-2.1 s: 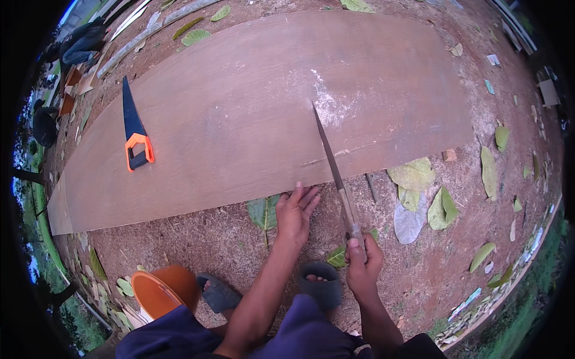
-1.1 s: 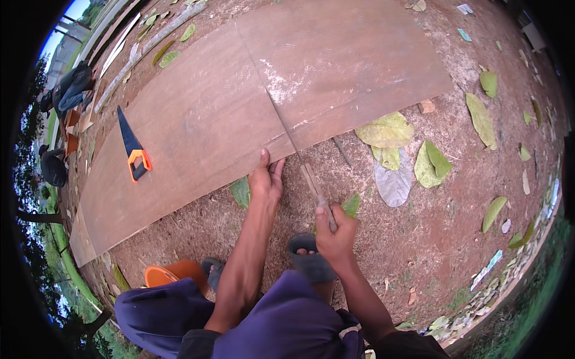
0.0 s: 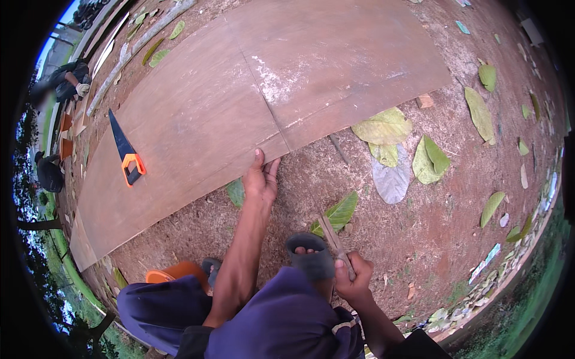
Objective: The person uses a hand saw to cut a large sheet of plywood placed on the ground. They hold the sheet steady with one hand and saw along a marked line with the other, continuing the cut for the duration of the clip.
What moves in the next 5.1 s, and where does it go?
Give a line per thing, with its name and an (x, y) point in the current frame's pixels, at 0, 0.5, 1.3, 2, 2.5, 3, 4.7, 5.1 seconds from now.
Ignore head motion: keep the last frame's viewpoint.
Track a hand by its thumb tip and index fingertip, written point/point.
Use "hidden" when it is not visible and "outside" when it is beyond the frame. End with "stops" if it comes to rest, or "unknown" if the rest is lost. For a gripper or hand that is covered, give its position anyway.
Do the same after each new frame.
hand saw with wooden handle: (316, 208) (330, 229) (320, 215) (295, 159) (292, 154) (301, 177) (303, 178) (291, 146)
right hand: (332, 253)/(333, 254) (345, 273)/(345, 272) (336, 259)/(336, 259) (315, 215)/(318, 229) (318, 212)/(319, 226) (324, 227)/(328, 239) (323, 238)/(323, 238) (305, 189)/(312, 203)

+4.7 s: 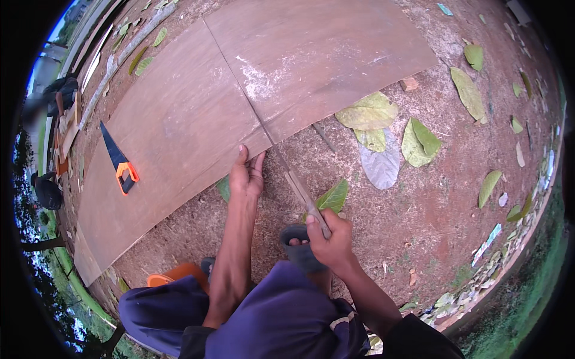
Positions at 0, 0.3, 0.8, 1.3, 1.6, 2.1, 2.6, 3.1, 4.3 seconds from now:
hand saw with wooden handle: (285, 166) (270, 135) (274, 145) (288, 170) (280, 146) (276, 151) (289, 173) (306, 200) (280, 155)
right hand: (311, 226)/(312, 226) (288, 178)/(297, 191) (293, 192)/(299, 197) (311, 217)/(317, 231) (302, 193)/(308, 209) (300, 201)/(308, 215) (311, 219)/(315, 225) (331, 251)/(331, 251) (306, 209)/(309, 217)

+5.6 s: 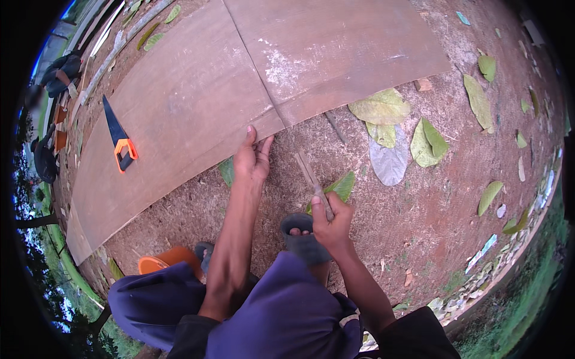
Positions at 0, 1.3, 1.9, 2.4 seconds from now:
hand saw with wooden handle: (296, 152) (297, 160) (318, 203) (332, 228)
right hand: (316, 208)/(319, 220) (316, 211)/(320, 219) (338, 257)/(340, 256) (349, 272)/(349, 272)

